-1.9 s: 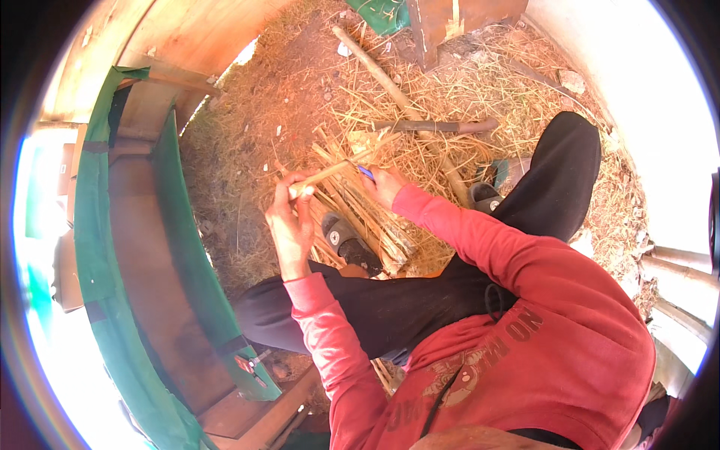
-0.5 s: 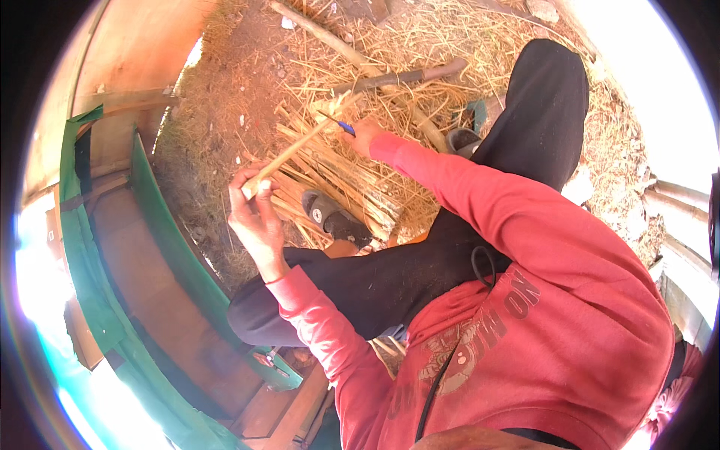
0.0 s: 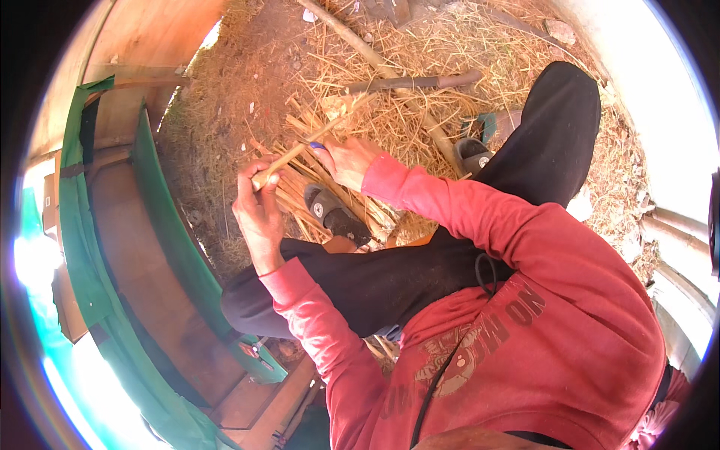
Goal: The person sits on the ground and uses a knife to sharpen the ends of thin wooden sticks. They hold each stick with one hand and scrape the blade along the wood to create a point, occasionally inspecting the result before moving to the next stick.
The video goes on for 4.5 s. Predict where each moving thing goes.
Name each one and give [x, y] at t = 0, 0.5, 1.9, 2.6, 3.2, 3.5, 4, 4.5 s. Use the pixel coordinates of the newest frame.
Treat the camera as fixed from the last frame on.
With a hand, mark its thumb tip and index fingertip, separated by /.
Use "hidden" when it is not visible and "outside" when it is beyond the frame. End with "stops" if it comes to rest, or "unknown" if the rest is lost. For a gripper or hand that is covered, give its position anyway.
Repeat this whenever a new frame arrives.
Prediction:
thin carved wooden stick: [297, 151] [301, 140] [287, 144] [289, 138] [273, 140] [279, 137] stops
blue utility knife: [316, 146] [340, 134] [335, 123] [365, 113] [298, 133] [329, 131] [335, 133] [323, 127]
left hand: [273, 174]/[268, 165] [270, 165]/[265, 158] [282, 145]/[272, 137] [278, 142]/[267, 136] [265, 144]/[252, 132] [267, 141]/[255, 130] [271, 142]/[260, 127] [279, 140]/[266, 123]
right hand: [320, 152]/[325, 144] [331, 133]/[337, 129] [346, 119]/[359, 114] [372, 111]/[388, 103] [319, 129]/[328, 124] [349, 136]/[353, 127] [352, 130]/[358, 124] [339, 130]/[344, 122]

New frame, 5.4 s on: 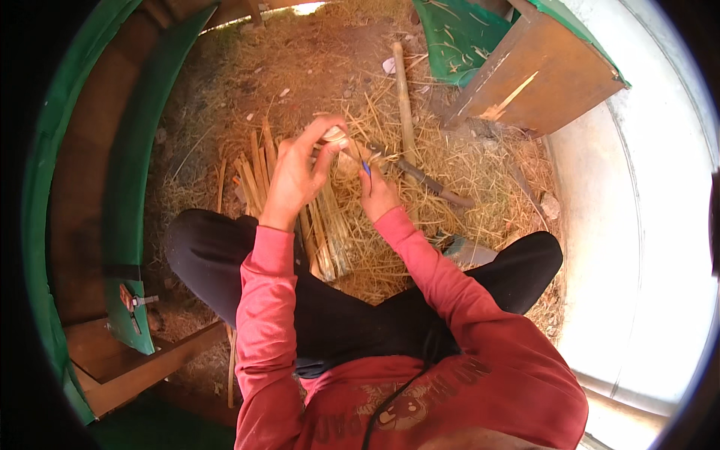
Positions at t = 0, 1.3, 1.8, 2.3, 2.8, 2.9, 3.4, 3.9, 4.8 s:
thin carved wooden stick: [345, 147] [355, 156] [364, 152] [353, 143] [359, 131] [364, 133] [345, 129] [338, 135] [335, 141]
blue utility knife: [366, 166] [381, 183] [377, 199] [372, 233] stops
machete with wooden handle: [425, 180] [425, 180] [425, 180] [422, 171] [434, 165] [446, 134] [375, 176] [408, 133] [382, 200]
left hand: [338, 142]/[343, 123] [341, 152]/[347, 134] [346, 145]/[350, 130] [340, 134]/[328, 121] [358, 114]/[351, 99] [366, 113]/[361, 97] [345, 111]/[335, 94] [339, 114]/[328, 97] [332, 115]/[320, 98]
right hand: [363, 175]/[369, 171] [379, 178]/[370, 193] [374, 204]/[377, 198] [447, 202]/[454, 193] [438, 197]/[451, 199] [442, 188]/[448, 191] [379, 211]/[389, 211] [380, 195]/[384, 195] [389, 223]/[398, 222]

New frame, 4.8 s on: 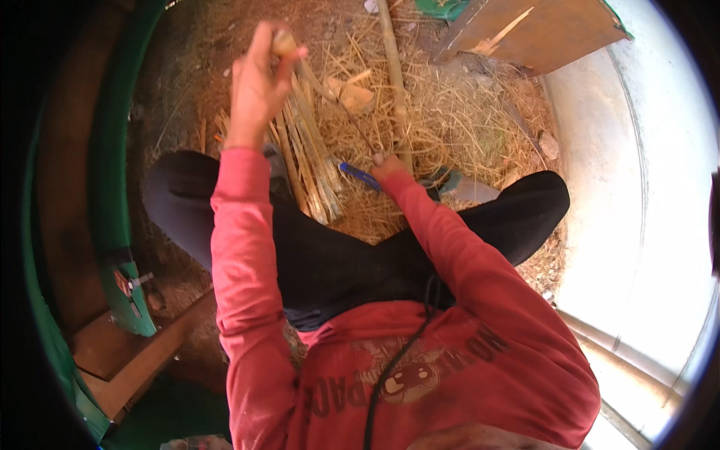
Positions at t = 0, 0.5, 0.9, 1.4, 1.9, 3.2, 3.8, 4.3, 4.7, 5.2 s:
thin carved wooden stick: [308, 74] [309, 73] [300, 75] [332, 62] [321, 65] [287, 51] [306, 41] [318, 47] [316, 58] [318, 38]
blue utility knife: [359, 175] [359, 175] [359, 175] [359, 175] [359, 175] [366, 168] [385, 126] [396, 79] [361, 57] [371, 51]
machete with wooden handle: [367, 135] [360, 75] [355, 128] [377, 114] [396, 71] [394, 115] stops
left hand: [302, 48]/[288, 32] [308, 45]/[292, 28] [300, 52]/[283, 32] [327, 40]/[316, 23] [312, 41]/[297, 28] [282, 23]/[269, 14] [301, 8]/outside [306, 23]/[295, 17] [303, 33]/[292, 28] [306, 5]/[274, 18]
right hand: [377, 162]/[387, 161] [365, 135]/[371, 139] [372, 166]/[379, 178] [385, 159]/[387, 163] [385, 139]/[387, 142] [377, 183]/[379, 179] [396, 139]/[381, 150] [396, 100]/[385, 111] [366, 63]/[354, 75] [362, 71]/[367, 67]

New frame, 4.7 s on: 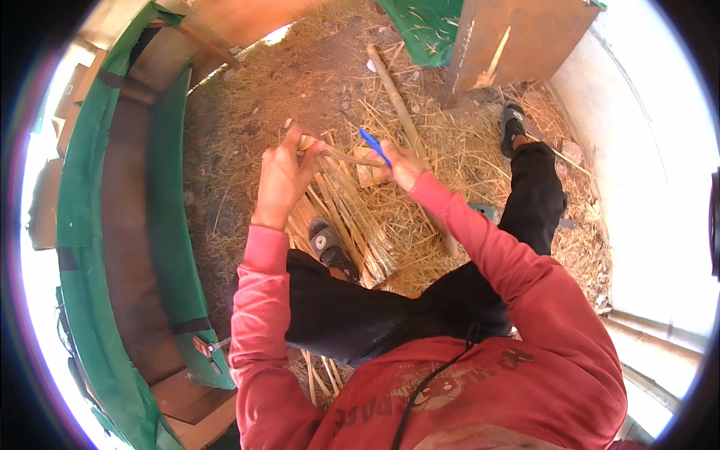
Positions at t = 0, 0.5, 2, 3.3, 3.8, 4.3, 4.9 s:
thin carved wooden stick: [338, 155] [333, 138] [330, 184] [327, 189] [331, 183] stops
blue utility knife: [374, 145] [379, 139] [346, 189] [346, 198] [367, 193] [370, 192] [374, 186]
left hand: [320, 144]/[309, 140] [313, 116]/[291, 132] [304, 192]/[294, 197] [309, 188]/[302, 193] [312, 181]/[306, 181] [311, 172]/[307, 174] [306, 175]/[302, 179]
right hand: [380, 145]/[374, 156] [379, 154]/[382, 148] [348, 204]/[354, 199] [353, 210]/[360, 204] [366, 202]/[374, 198] [370, 198]/[377, 194] [375, 198]/[384, 195]

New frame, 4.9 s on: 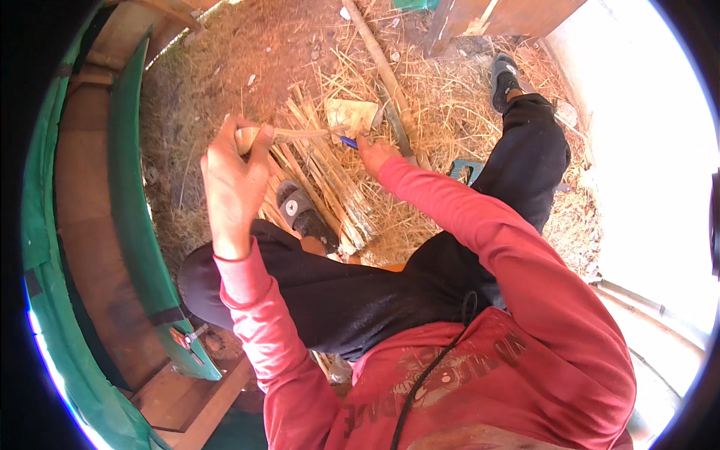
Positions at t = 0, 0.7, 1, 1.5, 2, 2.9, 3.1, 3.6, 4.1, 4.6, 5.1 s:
thin carved wooden stick: [291, 135] [274, 142] [276, 144] [274, 141] [277, 139] [276, 138] [280, 136] [285, 135] [284, 130] [275, 135] [268, 139]
blue utility knife: [348, 142] [341, 134] [342, 108] [318, 136] [331, 127] [310, 128] [309, 145] [316, 143] [315, 140] [311, 139] [317, 132]
left hand: [259, 131]/[256, 137] [245, 138]/[238, 144] [246, 141]/[237, 146] [246, 136]/[239, 143] [250, 135]/[239, 138] [254, 130]/[240, 140] [252, 123]/[240, 135] [260, 119]/[249, 128] [265, 118]/[250, 130] [262, 118]/[247, 129] [250, 122]/[237, 132]
right hand: [349, 156]/[360, 151] [355, 145]/[363, 134] [346, 124]/[353, 119] [347, 147]/[352, 138] [337, 146]/[347, 145] [315, 146]/[320, 143] [313, 157]/[321, 150] [320, 158]/[327, 156] [318, 154]/[324, 149] stops

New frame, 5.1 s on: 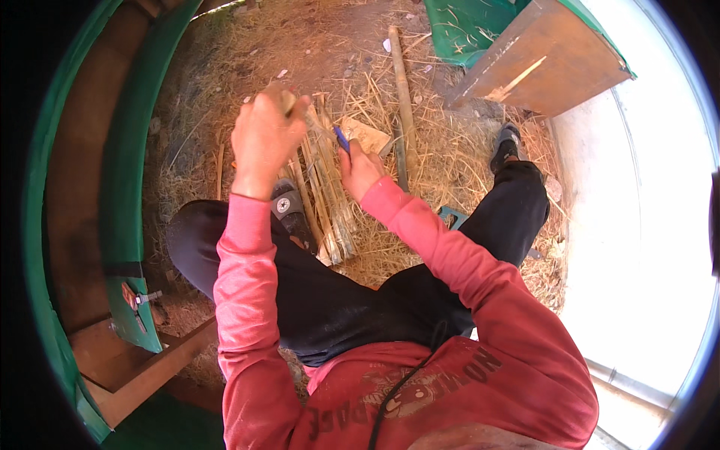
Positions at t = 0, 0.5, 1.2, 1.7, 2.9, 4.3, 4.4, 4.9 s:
thin carved wooden stick: [312, 125] [319, 124] [319, 125] [327, 122] [312, 125] [313, 123] [312, 123] [318, 126]
blue utility knife: [342, 139] [350, 153] [344, 150] hidden [340, 149] [347, 151] [336, 145] [354, 160]
right hand: [339, 158]/[346, 157] [350, 161]/[357, 161] [343, 166]/[352, 158] [386, 187]/[391, 182] [339, 160]/[344, 158] [345, 160]/[353, 158] [334, 158]/[342, 156] [353, 170]/[362, 172]

